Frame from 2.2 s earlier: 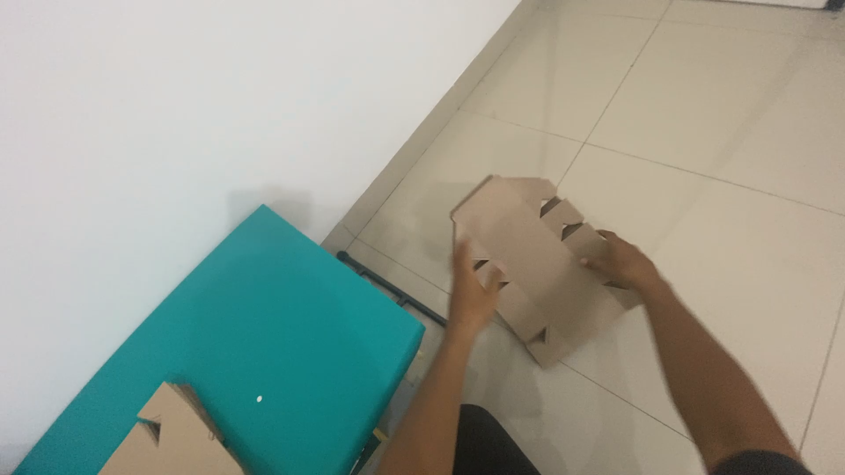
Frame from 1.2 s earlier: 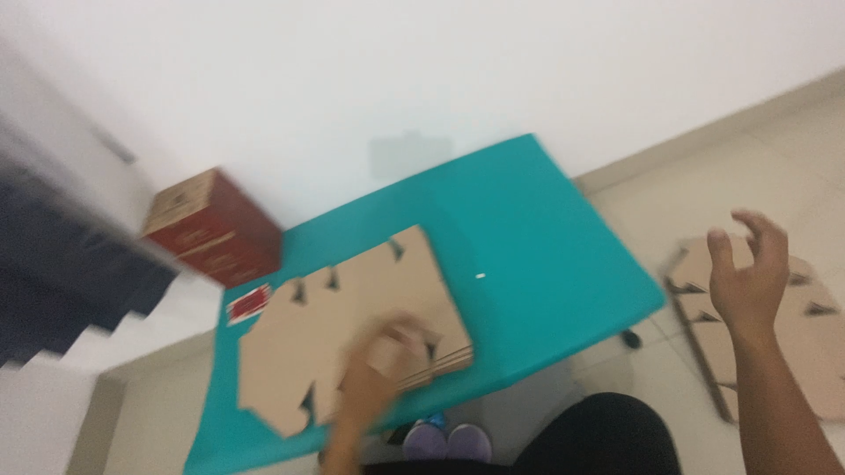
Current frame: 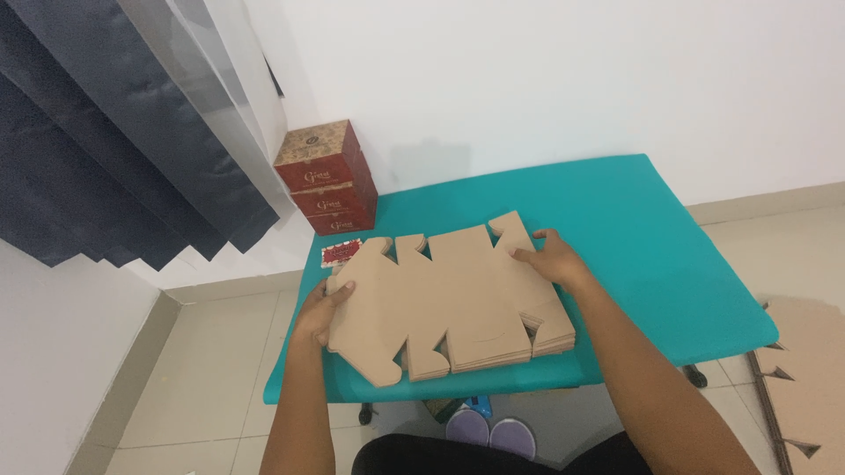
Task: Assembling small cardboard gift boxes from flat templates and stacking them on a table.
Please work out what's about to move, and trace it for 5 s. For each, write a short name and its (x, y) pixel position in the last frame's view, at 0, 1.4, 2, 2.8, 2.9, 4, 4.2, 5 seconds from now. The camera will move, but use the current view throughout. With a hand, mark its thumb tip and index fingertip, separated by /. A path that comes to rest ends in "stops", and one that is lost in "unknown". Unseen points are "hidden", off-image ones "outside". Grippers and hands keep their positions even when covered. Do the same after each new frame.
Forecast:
stack of flat cardboard templates: (449, 301) (524, 296) (539, 324) stops
left hand: (357, 281)/(345, 279) (413, 287)/(404, 269) (422, 274)/(415, 261) (530, 386)/(525, 333) (529, 388)/(525, 331) (514, 320)/(520, 320) (519, 320)/(524, 319) (528, 334)/(535, 317)
right hand: (508, 252)/(536, 239) (572, 254)/(589, 230) (569, 249)/(581, 228) (592, 232)/(591, 208) (603, 248)/(598, 215) (578, 316)/(580, 305) (566, 321)/(565, 313) (551, 338)/(544, 330)

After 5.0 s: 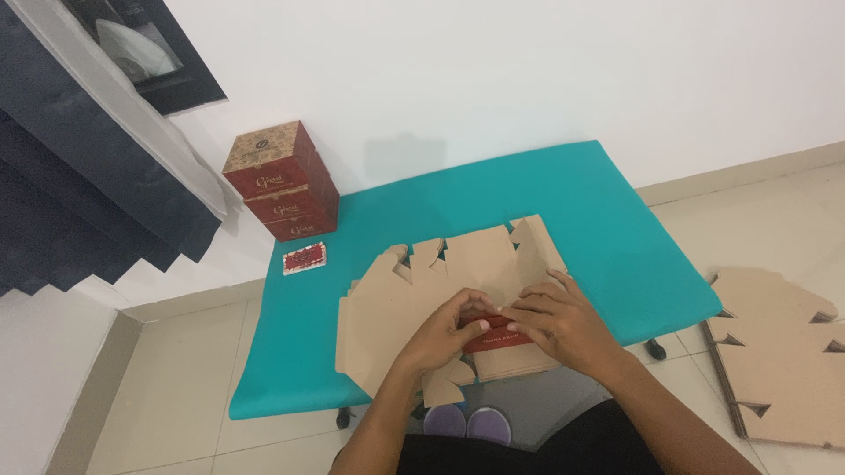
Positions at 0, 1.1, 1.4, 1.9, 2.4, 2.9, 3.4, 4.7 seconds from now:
red and tan folding gift box: (469, 303) (461, 295) (462, 295) (475, 282) (455, 272) (438, 287) (427, 289) (431, 289)
left hand: (490, 323)/(496, 306) (464, 326)/(462, 320) (479, 336)/(468, 333) (502, 376)/(483, 316) (457, 339)/(467, 308) (418, 363)/(411, 358) (395, 327)/(395, 322) (423, 333)/(421, 303)
right hand: (513, 325)/(507, 317) (492, 321)/(487, 319) (488, 331)/(482, 326) (477, 356)/(482, 336) (507, 362)/(481, 325) (477, 336)/(465, 329) (441, 316)/(443, 315) (473, 309)/(429, 300)

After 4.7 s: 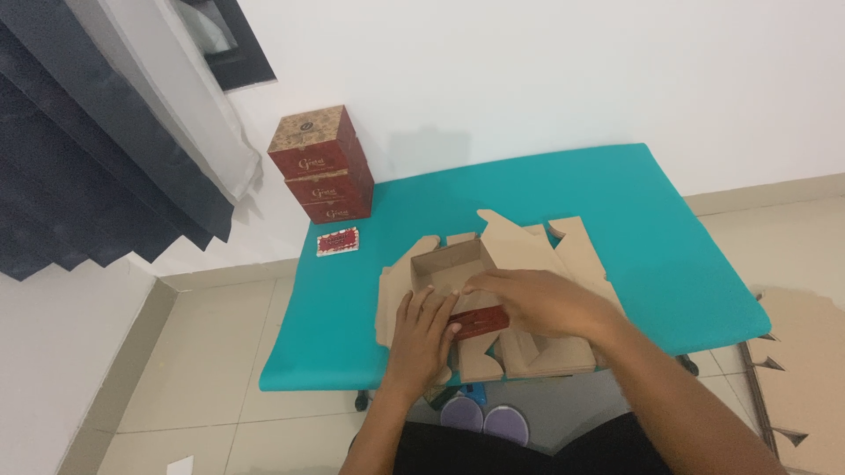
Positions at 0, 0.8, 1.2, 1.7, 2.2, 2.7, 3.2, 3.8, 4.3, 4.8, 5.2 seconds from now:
red and tan folding gift box: (469, 281) (472, 279) (470, 277) (474, 296) (510, 284) (510, 284) (510, 284) (512, 282) (518, 275) stops
small red card with white patterned border: (337, 241) (337, 241) (337, 241) (337, 241) (337, 237) (338, 236) (504, 245) (525, 281) (525, 281) hidden hidden
left hand: (457, 324)/(457, 294) (467, 331)/(469, 314) (476, 328)/(468, 316) (417, 218)/(406, 221) (345, 246)/(337, 229) (338, 241)/(337, 234) (486, 272)/(489, 262) (440, 235)/(430, 231) (453, 267)/(454, 260) (471, 285)/(467, 276) (480, 286)/(474, 259)
right hand: (510, 305)/(466, 291) (499, 316)/(471, 305) (518, 312)/(485, 308) (538, 238)/(552, 222) (551, 187)/(560, 173) (608, 211)/(605, 205) (511, 242)/(508, 235) (570, 212)/(586, 198) (560, 257)/(562, 228) (560, 273)/(554, 243) (556, 284)/(548, 251)

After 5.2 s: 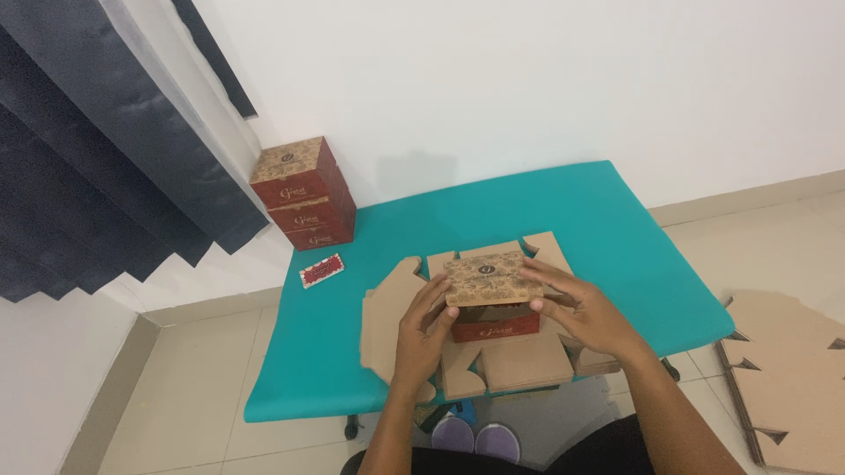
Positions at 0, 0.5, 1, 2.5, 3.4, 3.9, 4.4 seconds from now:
red and tan folding gift box: (492, 296) (488, 292) (488, 292) (483, 282) (454, 275) (458, 275) (452, 271)
left hand: (457, 306)/(451, 280) (455, 321)/(458, 297) (457, 323)/(459, 302) (456, 288)/(447, 269) (446, 302)/(441, 290) (452, 305)/(454, 293) (469, 289)/(462, 296)
right hand: (527, 300)/(519, 268) (534, 315)/(514, 287) (532, 314)/(512, 291) (525, 284)/(514, 270) (503, 276)/(491, 259) (492, 267)/(485, 262) (489, 273)/(476, 257)

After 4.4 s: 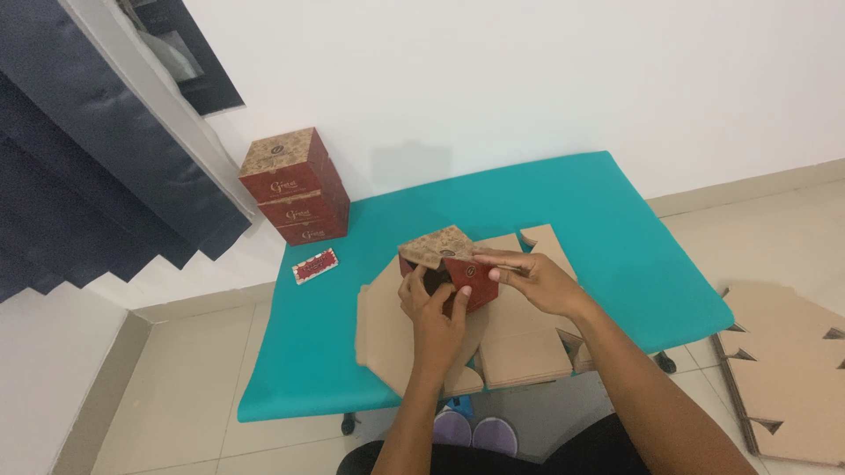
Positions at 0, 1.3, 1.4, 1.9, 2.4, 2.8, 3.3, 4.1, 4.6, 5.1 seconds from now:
left hand: (466, 286)/(459, 293) (454, 287)/(447, 286) (454, 286)/(445, 289) (454, 290)/(445, 293) (460, 288)/(448, 288) (454, 285)/(448, 295) (452, 281)/(451, 293) (457, 290)/(442, 294) (449, 282)/(445, 292) (443, 277)/(443, 291)
right hand: (487, 270)/(473, 254) (480, 286)/(475, 264) (478, 283)/(475, 263) (480, 279)/(475, 265) (485, 278)/(476, 264) (480, 284)/(474, 265) (479, 292)/(473, 270) (485, 285)/(473, 270) (486, 286)/(478, 266) (478, 287)/(472, 268)

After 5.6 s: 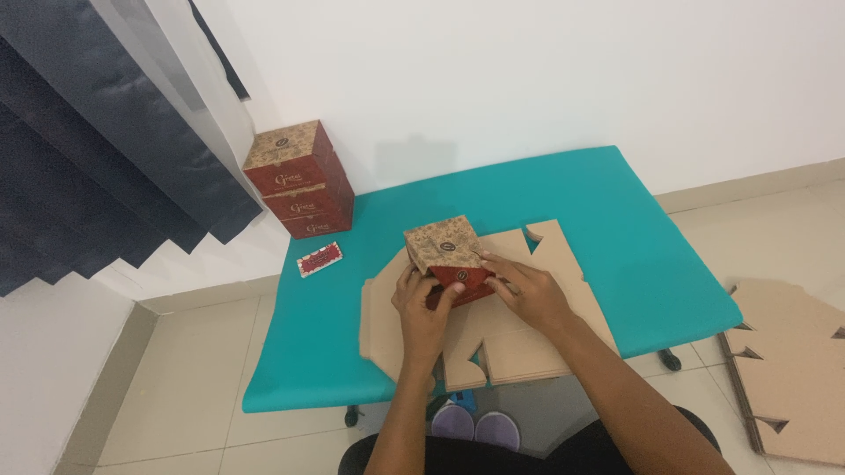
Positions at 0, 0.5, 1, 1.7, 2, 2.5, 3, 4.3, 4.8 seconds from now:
red and tan folding gift box: (450, 260) (450, 259) (448, 258) (455, 258) (462, 256) (460, 258) (459, 256) (255, 130) (264, 127)
left hand: (461, 278)/(450, 281) (457, 282)/(442, 284) (445, 283)/(428, 277) (405, 250)/(394, 240) (425, 268)/(416, 264) (422, 268)/(416, 258) (427, 269)/(417, 256) (221, 137)/(213, 133) (247, 175)/(233, 184)
right hand: (490, 279)/(484, 263) (489, 278)/(481, 262) (483, 280)/(482, 265) (456, 296)/(457, 267) (484, 273)/(472, 261) (486, 283)/(476, 269) (485, 276)/(486, 247) (273, 141)/(283, 105) (303, 189)/(329, 157)

